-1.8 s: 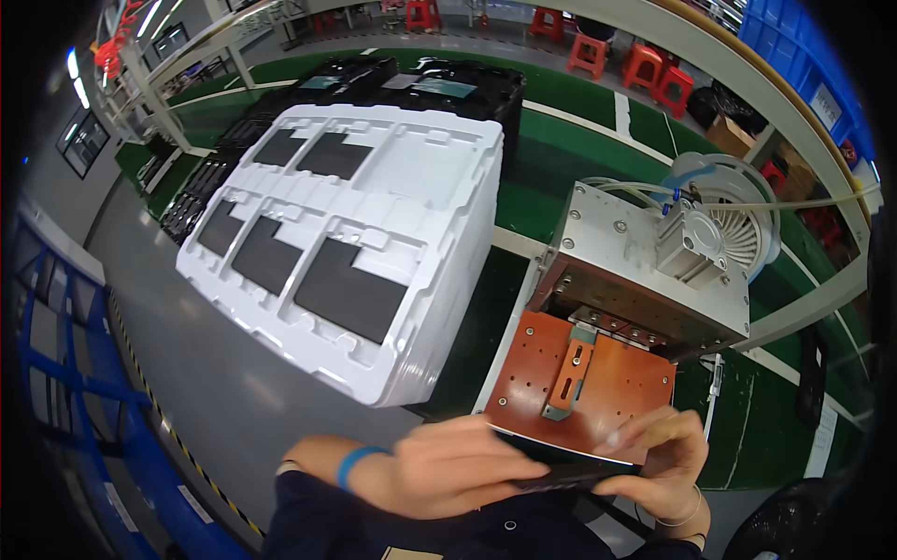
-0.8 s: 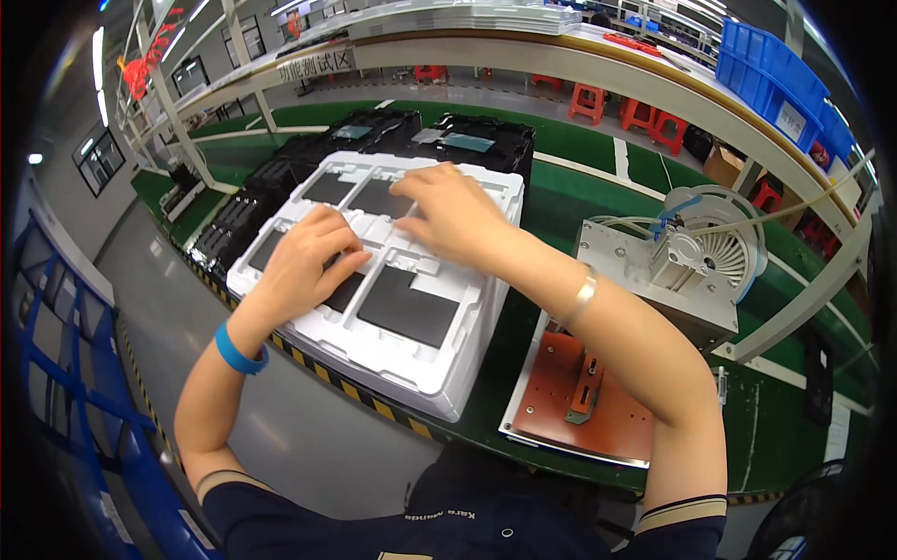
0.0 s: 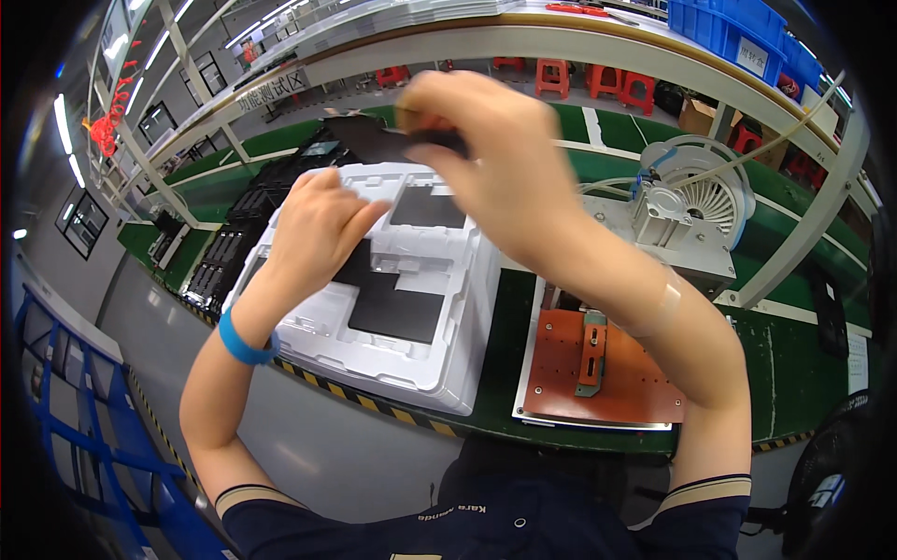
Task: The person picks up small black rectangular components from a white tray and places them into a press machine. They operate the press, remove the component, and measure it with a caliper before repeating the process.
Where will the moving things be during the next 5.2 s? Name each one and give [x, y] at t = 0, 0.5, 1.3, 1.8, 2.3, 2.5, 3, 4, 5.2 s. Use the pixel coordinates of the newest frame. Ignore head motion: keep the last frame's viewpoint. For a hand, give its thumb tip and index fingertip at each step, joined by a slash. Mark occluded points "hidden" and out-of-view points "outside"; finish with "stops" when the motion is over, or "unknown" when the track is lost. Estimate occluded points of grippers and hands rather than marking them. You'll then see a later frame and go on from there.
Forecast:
black L-shaped component: [381, 140] [636, 374] [615, 379] [616, 378] [625, 351] [625, 349] [623, 355] [626, 381] [627, 381]
black L-shaped component: [356, 265] [460, 236] [434, 238] stops
left hand: [384, 210]/[355, 228] [470, 198]/[443, 190] [595, 456]/[607, 401] [596, 453]/[603, 400] [610, 437]/[613, 371] [607, 431]/[612, 372] [608, 432]/[612, 377] [601, 446]/[609, 390] [599, 444]/[608, 390]
right hand: [421, 151]/[420, 116] [647, 377]/[650, 358] [626, 375]/[619, 350] [631, 375]/[629, 347] [632, 384]/[638, 359] [632, 380]/[639, 357] [631, 384]/[644, 365] [627, 393]/[645, 376] [628, 396]/[646, 379]

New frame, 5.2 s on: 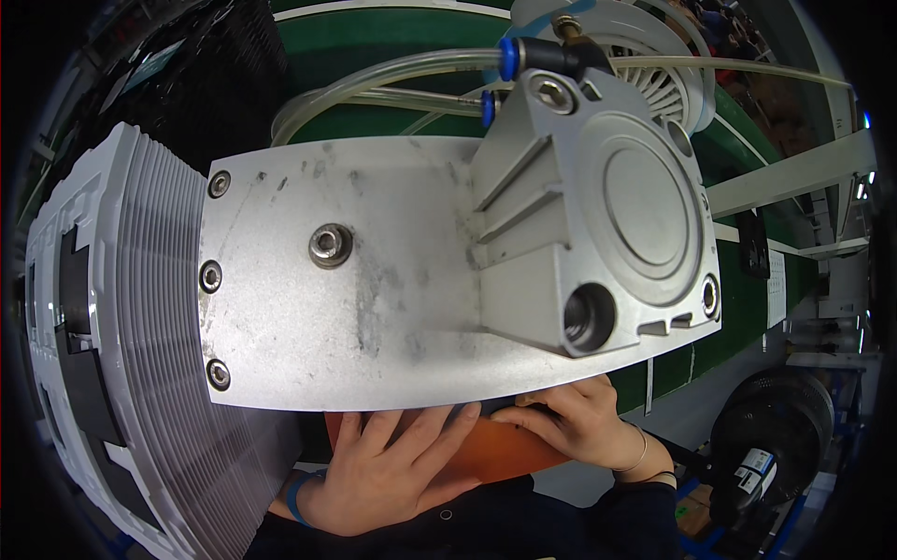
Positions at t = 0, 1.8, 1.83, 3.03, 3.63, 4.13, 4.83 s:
black L-shaped component: [492, 405] [494, 406] [494, 406] [540, 377] [522, 437] [483, 442] [494, 454]
right hand: [497, 422]/[522, 400] [497, 420]/[525, 402] [497, 420]/[526, 403] [559, 375]/[591, 352] [545, 419]/[569, 400] [531, 345]/[540, 316] [478, 421]/[470, 408]

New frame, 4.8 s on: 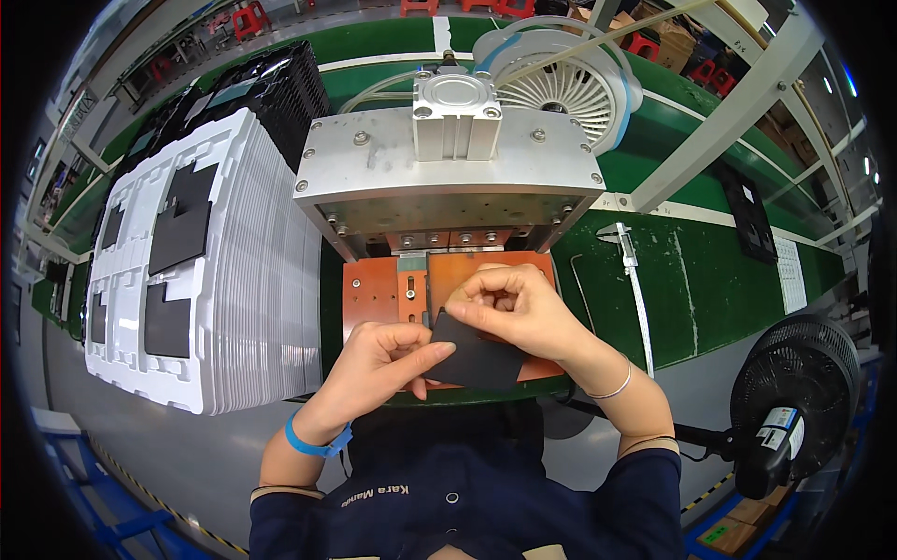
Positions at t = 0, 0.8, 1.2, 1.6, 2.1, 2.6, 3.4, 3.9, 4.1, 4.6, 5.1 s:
black L-shaped component: [472, 356] [450, 381] [393, 296] [401, 304] [414, 323] [413, 324] [409, 322] [408, 315] [404, 344] [126, 194] [159, 198]
silver digital caliper: [631, 266] [631, 266] [632, 267] [646, 271] [548, 307] [533, 313] [526, 330] [524, 324] [580, 305] [646, 272] [616, 276]
left hand: [448, 348]/[444, 366] [428, 379]/[457, 371] [418, 324]/[422, 316] [424, 321]/[431, 313] [435, 345]/[441, 338] [431, 347]/[441, 338] [428, 344]/[438, 335] [430, 341]/[444, 330] [424, 375]/[433, 365] [109, 222]/[117, 186] [145, 234]/[158, 192]
right hand: [454, 311]/[452, 313] [479, 402]/[474, 390] [630, 290]/[642, 268] [651, 296]/[664, 272] [551, 336]/[573, 283] [536, 339]/[553, 288] [531, 353]/[550, 305] [532, 347]/[551, 299] [581, 335]/[606, 283] [640, 279]/[656, 269] [597, 272]/[611, 248]

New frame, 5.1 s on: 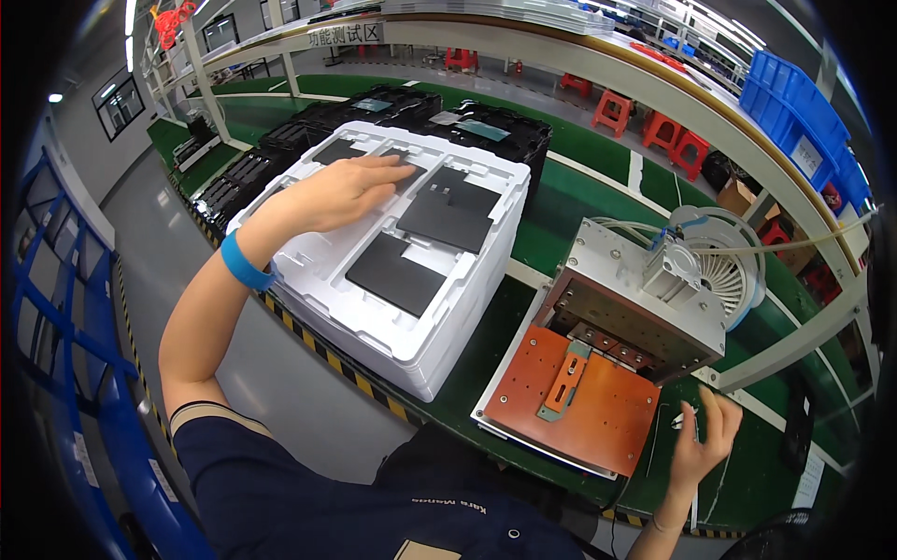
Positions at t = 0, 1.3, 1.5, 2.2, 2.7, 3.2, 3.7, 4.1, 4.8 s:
black L-shaped component: [402, 171] [383, 169] stops
black L-shaped component: [444, 218] [588, 414] [578, 412] [576, 411] [591, 386] [587, 395] [586, 411] stops
left hand: [373, 187]/[400, 165] [537, 461]/[562, 424] [538, 469]/[562, 420] [531, 464]/[556, 425] [550, 440]/[575, 393] [546, 443]/[573, 401] [540, 445]/[569, 406] stops
right hand: [681, 408]/[699, 393] [581, 435]/[594, 404] [583, 411]/[588, 391] [583, 414]/[594, 383] [590, 417]/[605, 392] [588, 420]/[603, 396] [586, 423]/[602, 401] stops

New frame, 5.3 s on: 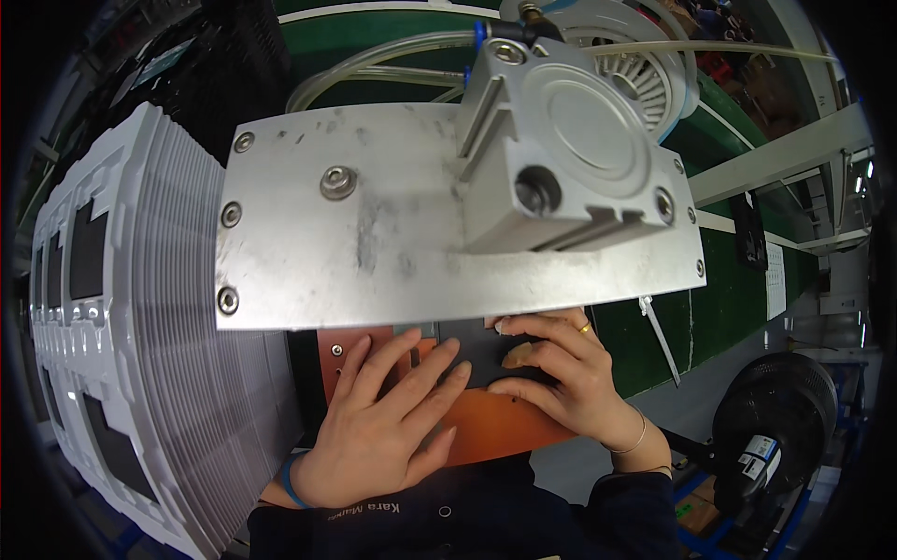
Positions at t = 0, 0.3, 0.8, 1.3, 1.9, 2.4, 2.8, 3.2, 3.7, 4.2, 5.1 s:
black L-shaped component: [479, 353] [478, 338] [490, 476] [80, 433] stops
black L-shaped component: [116, 451] [116, 451] [116, 451] [127, 429] [89, 437] [513, 389] [474, 410] [470, 397] [473, 397] [479, 348] [482, 366]
black L-shaped component: [52, 398] [52, 398] [52, 398] [52, 398] [68, 380] [99, 304] [67, 341] stops
left hand: [441, 434]/[459, 377] [452, 428]/[464, 368] [450, 527]/[426, 503] [71, 389]/[57, 369] [54, 334]/[57, 345] [94, 218]/[98, 225] outside [465, 471]/[468, 413] [463, 474]/[470, 413] [476, 464]/[464, 372] [466, 460]/[468, 387]
right hand: [497, 390]/[513, 365] [500, 376]/[514, 353] [497, 511]/[534, 483] [169, 453]/[148, 399] [116, 437]/[91, 404] [538, 375]/[534, 346] [483, 375]/[476, 361] [490, 371]/[472, 340] [495, 383]/[489, 349] [496, 380]/[504, 344] [494, 394]/[504, 361]

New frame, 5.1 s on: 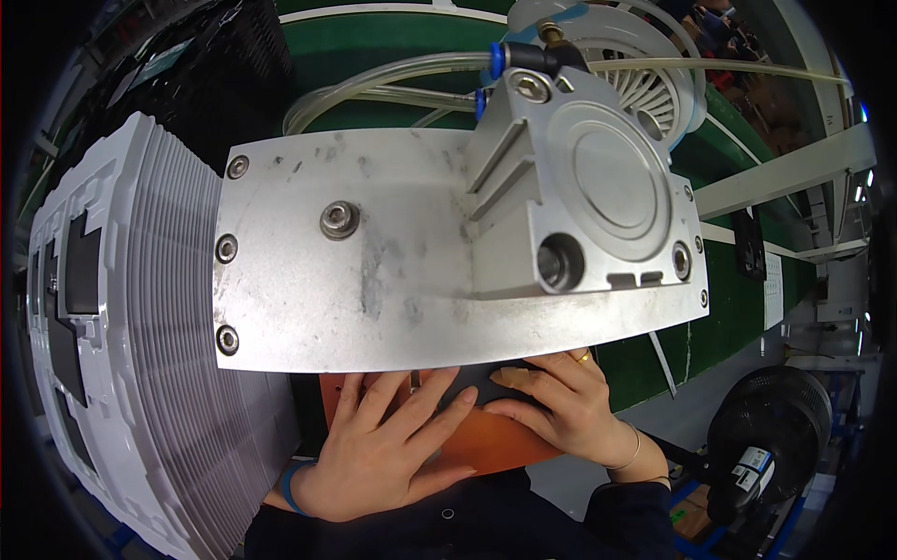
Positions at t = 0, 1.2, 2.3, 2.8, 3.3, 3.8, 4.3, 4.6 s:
black L-shaped component: [481, 384] [505, 390] [492, 452] [490, 450] [488, 451] [487, 469] [119, 523] [50, 391]
left hand: [463, 473]/[466, 402] [458, 446]/[443, 402] [481, 454]/[472, 455] [478, 454]/[473, 452] [475, 456]/[472, 451] [470, 473]/[467, 462] [125, 544]/[133, 536] unknown
right hand: [493, 409]/[503, 378] [523, 410]/[540, 375] [501, 402]/[494, 396] [543, 336]/[535, 328] [552, 306]/[555, 299] [491, 425]/[486, 425] [500, 423]/[505, 420] [187, 451]/[173, 429]

